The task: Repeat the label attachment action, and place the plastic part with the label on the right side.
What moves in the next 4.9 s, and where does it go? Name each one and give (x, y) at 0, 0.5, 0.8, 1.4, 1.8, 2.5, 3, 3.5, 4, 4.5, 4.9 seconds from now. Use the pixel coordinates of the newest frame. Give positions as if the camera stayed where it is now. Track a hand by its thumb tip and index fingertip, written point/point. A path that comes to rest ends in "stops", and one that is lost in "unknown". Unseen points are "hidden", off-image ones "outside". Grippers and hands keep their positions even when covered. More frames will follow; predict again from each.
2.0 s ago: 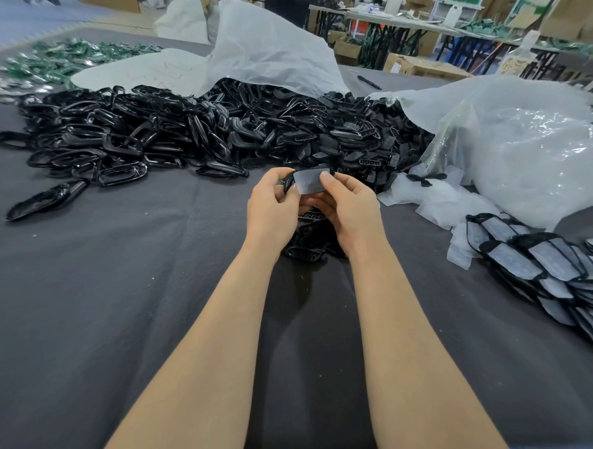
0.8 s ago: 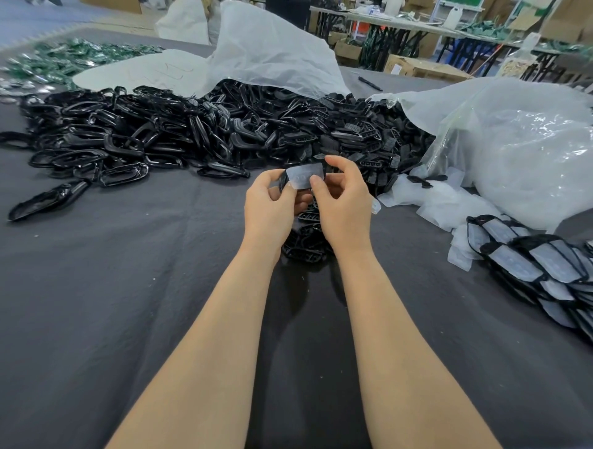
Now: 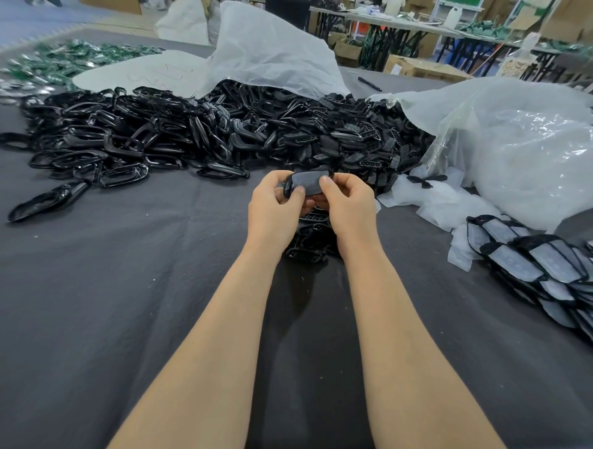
black oval plastic part: (308, 182) (303, 180) (301, 179) (299, 178) (293, 171) (307, 180) (311, 182) (308, 186) (303, 189) stops
translucent white label: (310, 182) (303, 180) (302, 178) (302, 175) (291, 172) (309, 179) (313, 182) (310, 185) (303, 189) (304, 192) (305, 193)
left hand: (299, 186)/(300, 176) (293, 182)/(292, 176) (298, 182)/(296, 181) (297, 180)/(296, 180) (290, 175)/(287, 176) (304, 181)/(304, 176) (306, 184)/(305, 176) (302, 187)/(300, 179) (306, 185)/(304, 181) (293, 187)/(304, 180) (291, 189)/(304, 181)
right hand: (322, 178)/(320, 179) (329, 175)/(329, 166) (319, 177)/(320, 170) (313, 177)/(313, 174) (302, 178)/(307, 170) (324, 174)/(325, 173) (325, 179)/(329, 170) (323, 181)/(325, 176) (313, 185)/(313, 179) (314, 185)/(312, 181) (318, 184)/(313, 181)

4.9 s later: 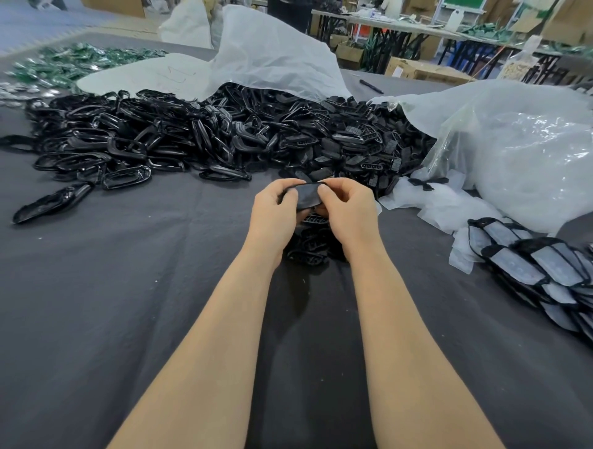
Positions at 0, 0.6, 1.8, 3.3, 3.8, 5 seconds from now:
left hand: (292, 192)/(305, 183) (299, 197)/(304, 185) (306, 199)/(305, 181) stops
right hand: (319, 186)/(314, 183) (318, 196)/(320, 183) (322, 194)/(322, 184) (326, 189)/(322, 187) (318, 191)/(319, 188) (321, 196)/(318, 195)

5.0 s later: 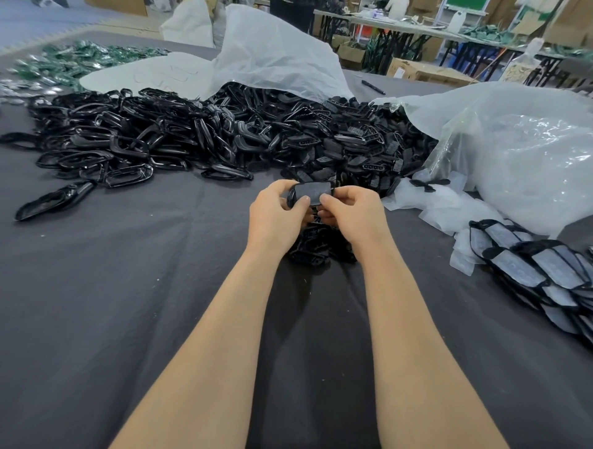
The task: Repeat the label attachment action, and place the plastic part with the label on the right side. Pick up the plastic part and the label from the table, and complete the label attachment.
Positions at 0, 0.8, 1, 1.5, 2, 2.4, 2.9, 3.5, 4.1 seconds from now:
black oval plastic part: (310, 193) (310, 193) (342, 184) (523, 251) (499, 227) (550, 262) stops
translucent white label: (312, 193) (313, 192) (348, 182) (561, 258) (562, 264) (562, 269) stops
glossy black oval plastic frame: (227, 173) (227, 173) (227, 173) (227, 173) (227, 173) (227, 173) (227, 173) (244, 172) (265, 183)
black ribbed plastic insert: hidden hidden hidden hidden hidden hidden (292, 187) (289, 189) (304, 173)
left hand: (306, 197)/(301, 182) (296, 199)/(305, 179) (327, 186)/(331, 174) (544, 245)/(534, 229) (511, 212)/(502, 202) (311, 177)/(314, 170) (222, 184)/(216, 158) (245, 189)/(241, 182) (257, 181)/(252, 178)
right hand: (323, 197)/(320, 196) (327, 197)/(328, 190) (364, 184)/(367, 176) (585, 268)/(592, 269) (541, 231)/(554, 234) (324, 203)/(326, 194) (293, 193)/(291, 178) (293, 193)/(294, 188) (305, 183)/(308, 171)

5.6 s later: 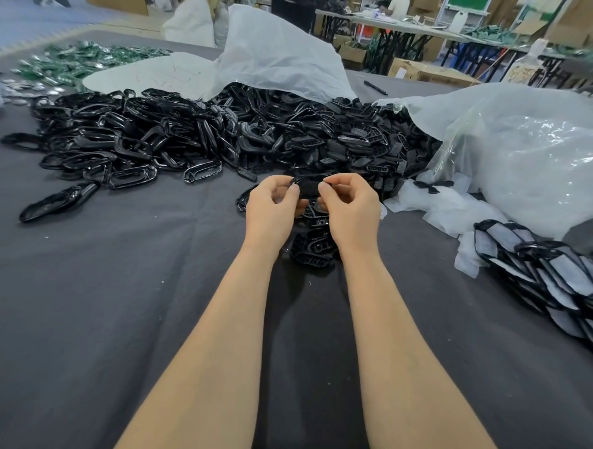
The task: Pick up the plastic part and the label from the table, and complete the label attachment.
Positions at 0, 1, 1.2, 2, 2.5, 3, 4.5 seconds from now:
translucent white label: (383, 210) (383, 210) (383, 210) (381, 191) (344, 175) (306, 189) (321, 189)
left hand: (292, 185)/(295, 178) (303, 191)/(306, 185) (305, 189)/(302, 187) (295, 188)/(290, 180) (293, 188)/(289, 178) (298, 191)/(298, 180) (306, 189)/(308, 177)
right hand: (323, 184)/(325, 182) (323, 187)/(330, 189) (319, 188)/(331, 188) (387, 192)/(381, 196) (350, 186)/(349, 177) (321, 186)/(319, 186) (332, 188)/(327, 185)

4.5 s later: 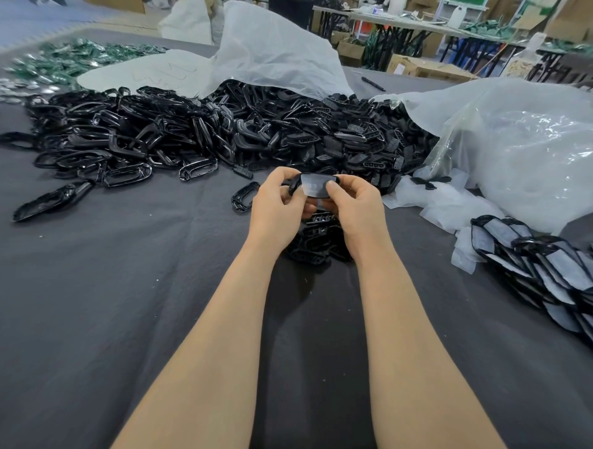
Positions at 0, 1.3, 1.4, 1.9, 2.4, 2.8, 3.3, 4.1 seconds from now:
left hand: (302, 185)/(304, 174) (308, 174)/(311, 177) (308, 184)/(308, 178) (314, 191)/(318, 188) (309, 189)/(311, 181) (311, 186)/(309, 176) (301, 192)/(313, 179) (306, 189)/(313, 185)

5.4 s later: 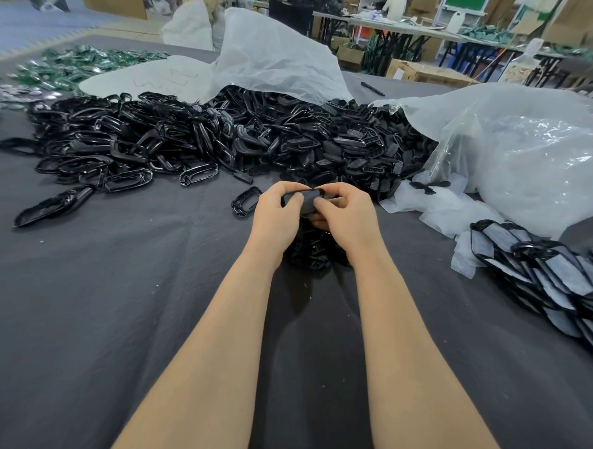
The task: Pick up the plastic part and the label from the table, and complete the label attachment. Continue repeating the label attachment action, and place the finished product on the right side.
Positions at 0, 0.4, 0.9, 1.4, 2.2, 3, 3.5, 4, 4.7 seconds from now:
glossy black oval plastic frame: (304, 200) (304, 201) (304, 200) (307, 202) (316, 198) (309, 195) (331, 189) (576, 255) outside
black ribbed plastic insert: (307, 200) (307, 201) (307, 200) (309, 202) (318, 198) (311, 195) (333, 189) (578, 255) outside
translucent white label: (307, 200) (307, 201) (307, 200) (309, 202) (318, 198) (311, 195) (333, 189) (578, 255) outside
left hand: (298, 194)/(312, 187) (297, 193)/(310, 187) (296, 191)/(309, 185) (296, 193)/(309, 185) (306, 200)/(305, 192) (296, 201)/(311, 192) (322, 183)/(316, 183) (538, 237)/(525, 229) (435, 190)/(424, 186)
right hand: (314, 200)/(313, 190) (313, 204)/(313, 194) (315, 196)/(311, 191) (316, 198)/(316, 193) (331, 194)/(332, 189) (323, 206)/(324, 188) (343, 193)/(345, 184) (588, 258)/(585, 262) (440, 201)/(440, 207)

